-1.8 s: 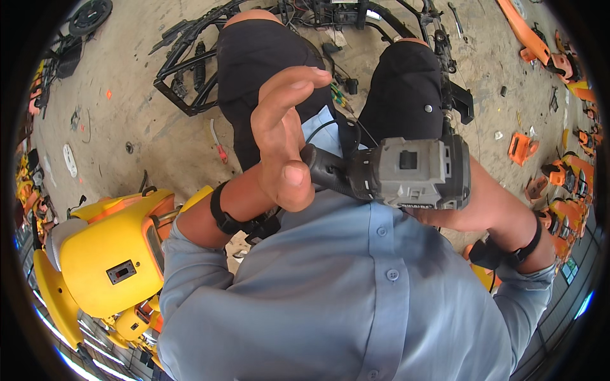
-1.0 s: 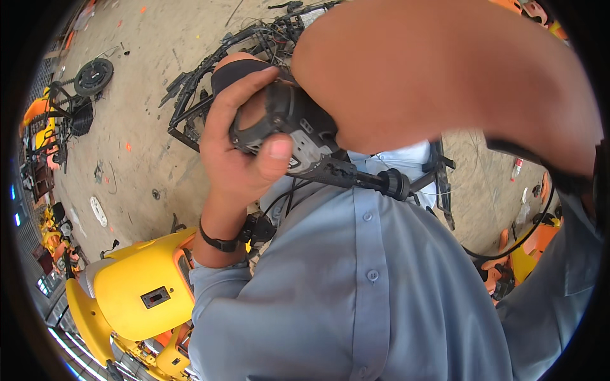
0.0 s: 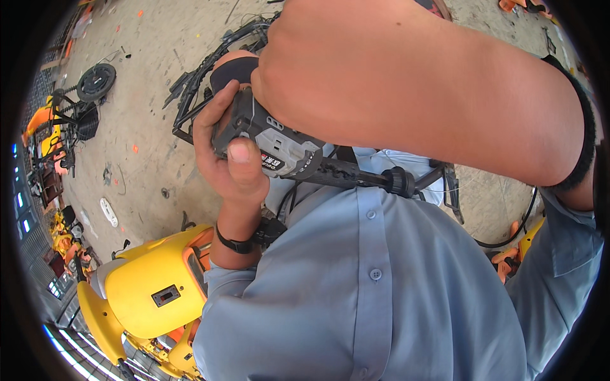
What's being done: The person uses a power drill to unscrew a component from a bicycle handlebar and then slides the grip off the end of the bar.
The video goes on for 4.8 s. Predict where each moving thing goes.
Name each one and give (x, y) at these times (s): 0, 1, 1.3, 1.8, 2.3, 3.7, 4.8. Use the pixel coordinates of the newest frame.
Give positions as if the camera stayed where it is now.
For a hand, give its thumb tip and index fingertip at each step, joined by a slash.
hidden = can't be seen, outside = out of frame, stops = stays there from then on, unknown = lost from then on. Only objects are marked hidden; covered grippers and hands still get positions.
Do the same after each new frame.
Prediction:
grey cordless drill: (270, 141) (266, 146) (266, 144) (316, 78) (333, 85) (260, 136) (401, 157)
left hand: (237, 145)/(221, 89) (224, 145)/(220, 95) (212, 135)/(224, 90) (286, 71)/(271, 3) (350, 99)/(333, 26) (214, 138)/(219, 87) (303, 213)/(302, 97)
right hand: (350, 118)/(293, 89) (354, 109)/(290, 78) (365, 108)/(298, 74) (423, 93)/(378, 27) (420, 121)/(398, 59) (342, 103)/(312, 75) (416, 202)/(392, 172)

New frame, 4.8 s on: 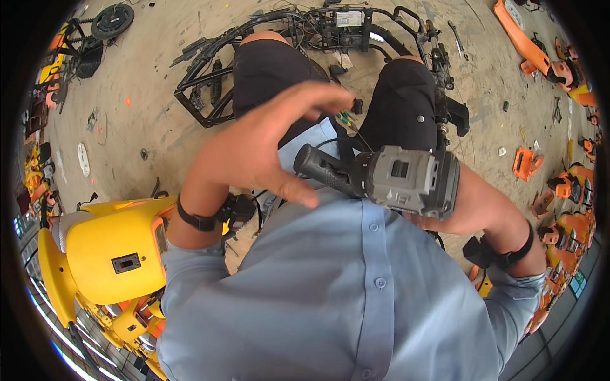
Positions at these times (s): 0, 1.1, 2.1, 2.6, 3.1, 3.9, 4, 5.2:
grey cordless drill: (410, 181) (412, 163) (429, 159) (422, 172) (422, 180) (415, 189) (423, 190) (418, 199)
left hand: (319, 210)/(347, 100) (322, 201)/(329, 152) stops
right hand: (413, 224)/(398, 191) (427, 218)/(398, 160) (436, 224)/(407, 175) (421, 239)/(398, 181) (414, 257)/(407, 166) (396, 249)/(393, 179) (400, 253)/(395, 180) (394, 234)/(392, 174)

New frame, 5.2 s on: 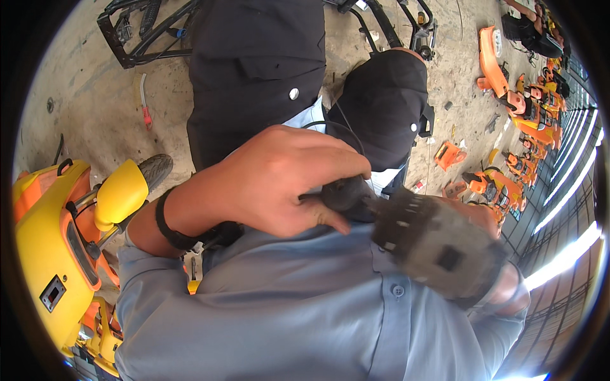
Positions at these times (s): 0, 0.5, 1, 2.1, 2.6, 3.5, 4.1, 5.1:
grey cordless drill: (440, 250) (442, 226) (438, 193) (428, 136) (427, 151) (302, 85) (301, 85) (368, 120)
black rubber handlebar grip: (347, 197) (347, 186) (349, 190) (346, 190) (345, 190) (333, 185) (337, 190) (337, 190)
left hand: (338, 234)/(362, 173) (340, 224)/(361, 169) (337, 211)/(356, 152) (337, 217)/(339, 154) (335, 211)/(337, 157) (317, 205)/(312, 142) (414, 261)/(430, 97) outside
right hand: (412, 276)/(410, 208) (439, 280)/(427, 208) (436, 249)/(432, 187) (432, 197)/(398, 170) (425, 208)/(395, 176) (339, 154)/(334, 134) (354, 142)/(355, 116) (462, 108)/(464, 75)

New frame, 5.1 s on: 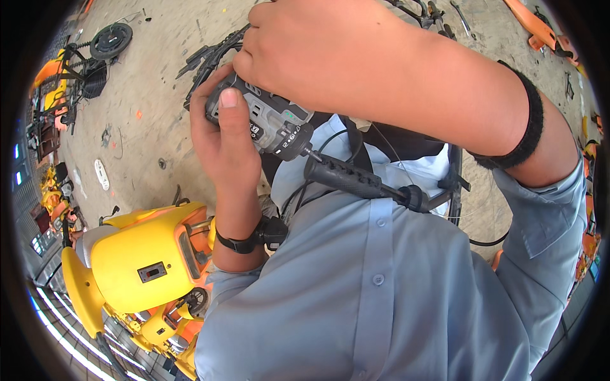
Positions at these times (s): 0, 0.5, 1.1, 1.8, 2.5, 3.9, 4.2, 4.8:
grey cordless drill: (267, 119) (266, 121) (271, 123) (271, 135) (264, 147) (390, 51) (373, 43) (379, 41)
black rubber handlebar grip: (343, 176) (343, 176) (343, 176) (343, 176) (343, 176) (336, 159) (277, 143) (294, 74)
left hand: (222, 91)/(225, 72) (218, 91)/(228, 75) (224, 94)/(230, 77) (230, 112)/(227, 90) (217, 119)/(238, 100) (315, 148)/(335, 134) (246, 148)/(265, 124) (293, 95)/(293, 57)
right hand: (305, 78)/(297, 62) (293, 81)/(291, 73) (304, 82)/(298, 77) (315, 91)/(308, 87) (288, 102)/(280, 97) (408, 79)/(421, 62) (389, 74)/(403, 57) (390, 73)/(408, 57)

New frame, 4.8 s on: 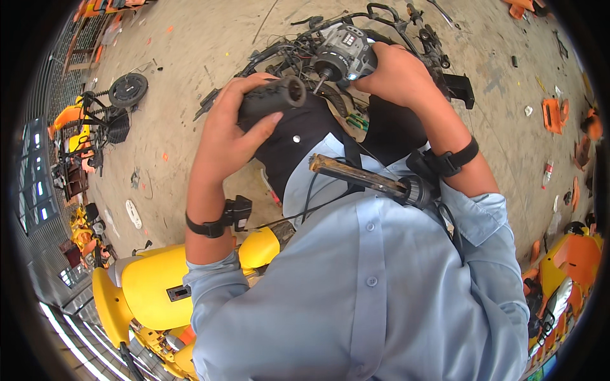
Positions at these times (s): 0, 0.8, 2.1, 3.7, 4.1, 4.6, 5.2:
grey cordless drill: (347, 54) (357, 51) (397, 32) (457, 236) (451, 236) (476, 234) (525, 192)
black rubber handlebar grip: (272, 99) (293, 63) (355, 78) (374, 54) (367, 46) outside outside
black metal handlebar: (424, 189) (424, 189) (424, 189) (476, 188) (441, 172) (447, 134) (441, 27)
left hand: (274, 116)/(267, 86) (308, 81)/(286, 44) (324, 74)/(338, 49) (288, 33)/(351, 11) (285, 22)/(342, 9) outside outside
right hand: (363, 80)/(378, 61) (367, 81)/(385, 56) (394, 57)/(411, 55) (448, 235)/(444, 232) (449, 234)/(443, 232) (474, 232)/(467, 231) (520, 193)/(509, 190)

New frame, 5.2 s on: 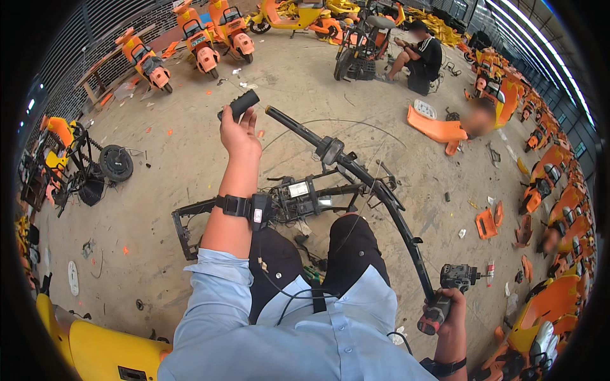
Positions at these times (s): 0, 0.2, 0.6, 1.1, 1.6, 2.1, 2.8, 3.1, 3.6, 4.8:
grey cordless drill: (450, 289) (444, 286) (440, 277) (429, 267) (427, 266) (422, 267) (422, 265) (421, 263) (416, 263) (427, 230)
black rubber handlebar grip: (239, 105) (240, 119) (232, 135) (233, 139) (254, 148) (274, 64) (266, 65) (252, 67) (257, 102) (277, 176)
black metal handlebar: (383, 193) (383, 186) (377, 173) (371, 158) (373, 159) (375, 165) (375, 162) (375, 160) (375, 162) (372, 164)
left hand: (224, 107)/(234, 108) (219, 121)/(236, 121) (219, 130)/(243, 124) (218, 130)/(245, 126) (237, 137)/(255, 136) (280, 59)/(266, 52) (278, 65)/(261, 59) (259, 68)/(243, 65) (248, 100)/(239, 94) (255, 169)/(272, 163)
right hand: (446, 291)/(437, 293) (440, 286)/(433, 289) (433, 285)/(427, 284) (425, 279)/(416, 275) (417, 284)/(409, 275) (417, 283)/(406, 276) (420, 279)/(408, 275) (419, 277)/(406, 274) (419, 271)/(404, 271) (416, 237)/(407, 234)

